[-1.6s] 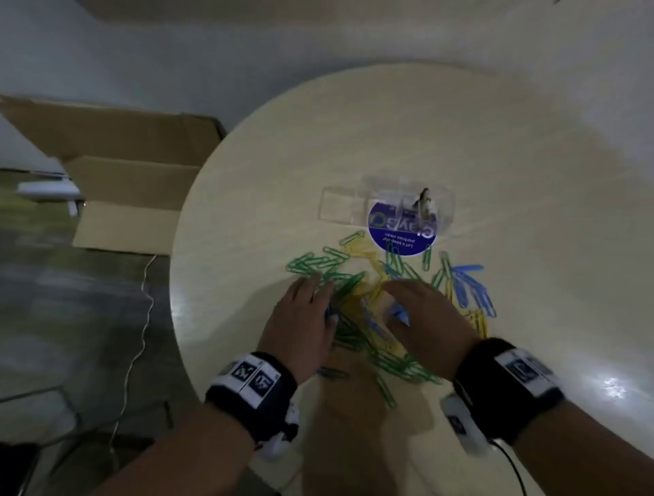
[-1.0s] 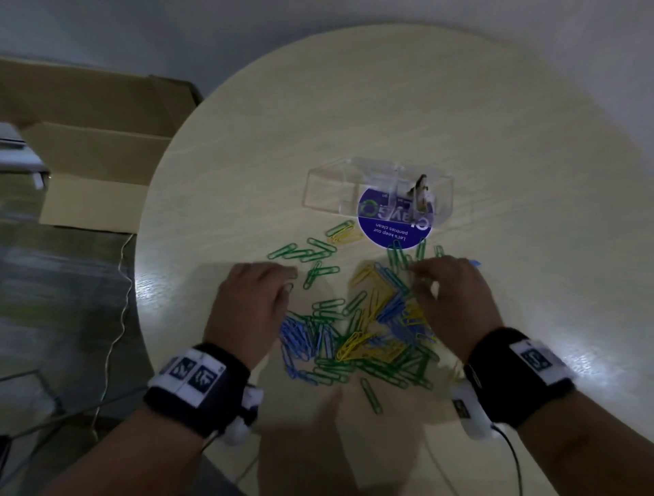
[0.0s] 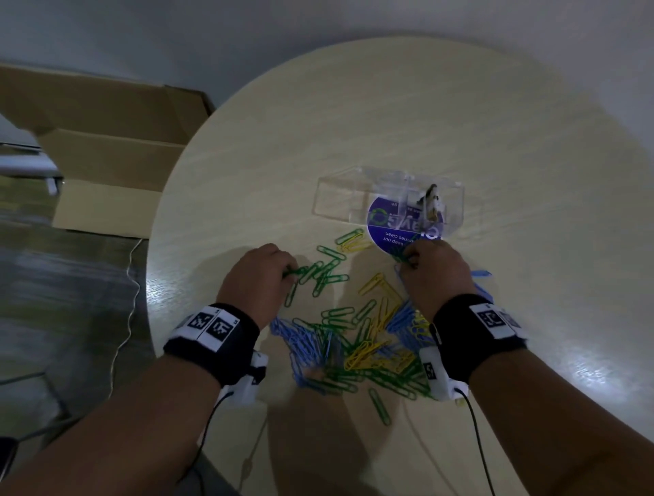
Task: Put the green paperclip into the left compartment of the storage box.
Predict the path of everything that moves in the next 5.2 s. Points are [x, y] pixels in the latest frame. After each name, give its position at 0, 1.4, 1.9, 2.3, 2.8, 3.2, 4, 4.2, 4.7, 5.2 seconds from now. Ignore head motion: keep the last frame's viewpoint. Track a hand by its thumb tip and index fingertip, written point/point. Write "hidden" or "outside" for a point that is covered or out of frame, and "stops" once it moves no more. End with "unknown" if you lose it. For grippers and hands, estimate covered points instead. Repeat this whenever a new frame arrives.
green paperclip bunch: [348, 236] [348, 236] [348, 236] [321, 230] [314, 258] [290, 263] [296, 259] [298, 258] hidden hidden
green paperclip bunch: hidden hidden hidden hidden hidden [350, 281] [348, 280] [364, 274] hidden hidden
left hand: [294, 276]/[294, 271] [327, 180]/[336, 183] [312, 286]/[325, 268] [301, 253]/[308, 246] [299, 252]/[307, 248] [284, 270]/[283, 266] [278, 313]/[279, 303] [300, 266]/[290, 268] [361, 181]/[355, 193] [314, 355]/[316, 319]
right hand: [402, 263]/[408, 254] [412, 172]/[410, 180] [423, 295]/[411, 275] [429, 286]/[415, 270] [355, 285]/[343, 279] [367, 282]/[359, 279] [355, 285]/[353, 276] [366, 280]/[362, 270] [409, 188]/[403, 185] [361, 362]/[367, 306]

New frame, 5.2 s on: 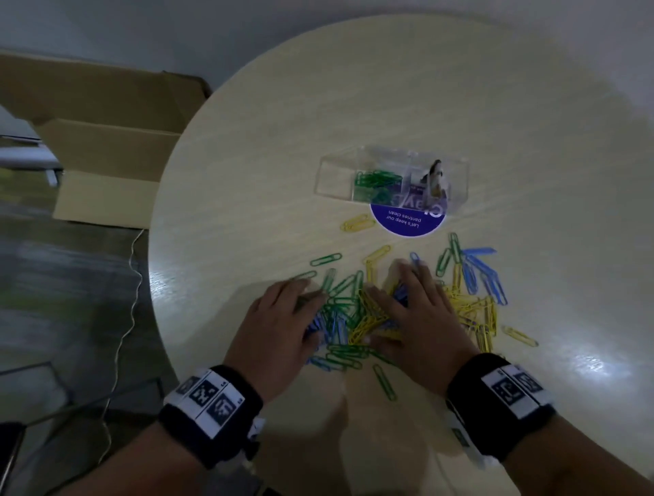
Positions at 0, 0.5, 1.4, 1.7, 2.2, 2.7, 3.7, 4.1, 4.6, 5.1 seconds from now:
green paperclip bunch: hidden [287, 243] [293, 242] [324, 252] [312, 267] [304, 271] hidden hidden hidden hidden
green paperclip bunch: hidden [416, 262] [398, 268] [392, 270] [373, 298] [345, 293] hidden hidden hidden hidden
green paperclip bunch: hidden hidden hidden hidden hidden hidden hidden hidden [344, 257] [357, 257]
green paperclip bunch: hidden hidden hidden hidden hidden hidden hidden hidden [436, 265] [436, 250]
left hand: [318, 333]/[320, 297] [334, 341]/[339, 313] [285, 244]/[285, 243] [323, 260]/[316, 247] [303, 273]/[297, 271] [290, 274]/[291, 273] [344, 167]/[351, 161] [353, 302]/[357, 277] [333, 268]/[335, 258] [351, 255]/[356, 252]
right hand: [366, 337]/[371, 284] [360, 334]/[357, 291] [395, 268]/[387, 264] [392, 272]/[388, 270] [379, 303]/[375, 293] [360, 285]/[356, 281] [385, 163]/[392, 156] [432, 278]/[430, 257] [455, 288]/[451, 282] [448, 256]/[443, 255]

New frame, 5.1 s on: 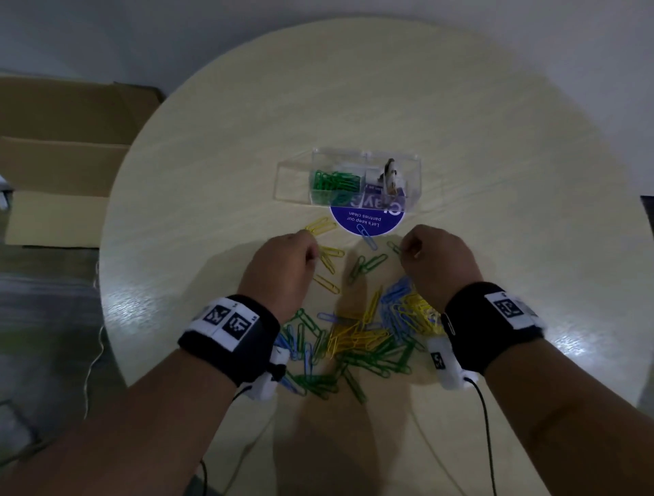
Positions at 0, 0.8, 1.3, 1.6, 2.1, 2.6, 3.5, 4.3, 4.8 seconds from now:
green paperclip bunch: [318, 261] [339, 259] [331, 233] [326, 163] hidden hidden hidden hidden hidden
green paperclip bunch: [395, 248] [373, 268] [398, 245] [362, 167] hidden hidden hidden hidden hidden
green paperclip bunch: hidden hidden hidden hidden [248, 333] [248, 333] [247, 311] [272, 294] [282, 227]
green paperclip bunch: hidden hidden hidden hidden hidden [383, 363] [390, 343] [383, 338] [383, 343]
left hand: [311, 259]/[316, 256] [336, 261]/[337, 256] [327, 241]/[334, 226] [325, 171]/[322, 157] [324, 402]/[333, 371] [303, 370]/[308, 332] [243, 297]/[245, 292] [274, 281]/[262, 284] [258, 307]/[253, 300]
right hand: [408, 253]/[403, 252] [388, 272]/[377, 268] [408, 256]/[398, 250] [369, 177]/[366, 170] [367, 395]/[367, 351] [389, 335]/[384, 301] [401, 358]/[396, 349] [401, 356]/[392, 338] [401, 366]/[399, 363]

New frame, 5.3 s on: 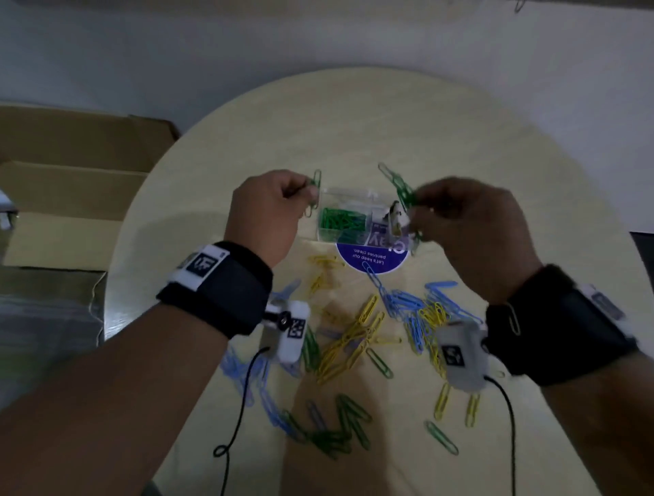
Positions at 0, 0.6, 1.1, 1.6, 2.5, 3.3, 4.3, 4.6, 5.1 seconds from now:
green paperclip bunch: [310, 348] [310, 348] [310, 348] [290, 344] [270, 345] [290, 344] [297, 284] [323, 201] hidden
green paperclip bunch: [379, 363] [379, 363] [379, 363] [379, 363] [416, 364] [373, 396] [396, 316] [388, 186] hidden
left hand: [314, 188]/[316, 198] [300, 207]/[305, 202] [289, 393]/[310, 376] [284, 349]/[279, 341] [255, 346]/[264, 337] [276, 352]/[279, 339] [297, 296]/[295, 292] [326, 209]/[320, 207] [311, 287]/[317, 284]
right hand: [411, 215]/[410, 206] [374, 219]/[366, 210] [434, 461]/[419, 440] [404, 372]/[405, 364] [424, 379]/[425, 378] [365, 415]/[375, 396] [398, 333]/[404, 324] [380, 198]/[392, 184] [397, 277]/[392, 273]

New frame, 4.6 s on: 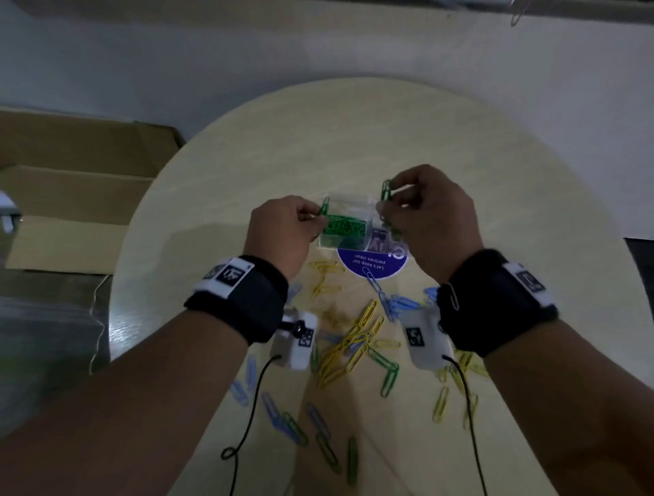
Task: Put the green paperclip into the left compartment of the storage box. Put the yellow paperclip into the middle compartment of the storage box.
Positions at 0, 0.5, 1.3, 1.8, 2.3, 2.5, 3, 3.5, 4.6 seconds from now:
green paperclip bunch: [312, 357] [312, 357] [314, 362] [285, 364] [296, 430] [298, 437] [301, 419] [304, 290] hidden
green paperclip bunch: [386, 370] [386, 370] [395, 399] [402, 396] [358, 445] [368, 433] [369, 432] [412, 284] hidden
left hand: [327, 216]/[321, 213] [312, 292]/[318, 289] [300, 357]/[320, 350] [272, 368]/[276, 363] [287, 443]/[283, 433] [284, 446]/[281, 440] [272, 457]/[272, 449] [303, 305]/[301, 301] [334, 415]/[344, 365]
right hand: [379, 205]/[391, 192] [395, 282]/[391, 278] [396, 374]/[398, 364] [402, 405]/[401, 384] [358, 468]/[359, 447] [379, 458]/[367, 427] [377, 453]/[367, 439] [416, 303]/[412, 290] [363, 440]/[383, 363]

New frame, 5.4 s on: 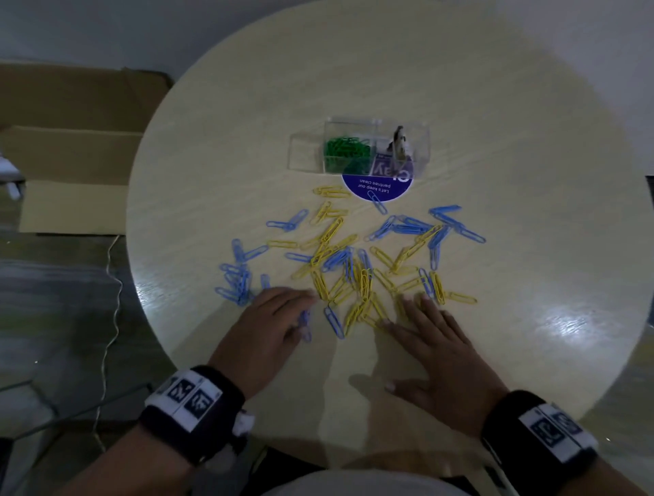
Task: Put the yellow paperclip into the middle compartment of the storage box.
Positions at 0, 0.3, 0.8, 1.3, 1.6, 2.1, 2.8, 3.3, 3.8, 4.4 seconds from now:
yellow paperclip bunch: [327, 212] [327, 212] [336, 214] [330, 205] [327, 213] [323, 215] [380, 125] [387, 154] stops
yellow paperclip bunch: hidden hidden [401, 255] [417, 253] [408, 262] [405, 256] [442, 123] [400, 108] [393, 149] [393, 149]
left hand: [304, 328]/[315, 300] [298, 253]/[309, 247] [332, 228]/[334, 228] [325, 214]/[328, 204] [331, 219]/[328, 203] [323, 222]/[316, 222] [394, 127]/[381, 131] [340, 101]/[351, 103] [314, 269]/[318, 248] [302, 269]/[304, 253]
right hand: [386, 388]/[383, 324] [433, 273]/[425, 266] [410, 259]/[401, 253] [421, 258]/[416, 251] [413, 287]/[406, 265] [412, 258]/[402, 252] [447, 114]/[448, 107] [412, 110]/[407, 107] [431, 242]/[430, 228] [423, 299]/[425, 273]

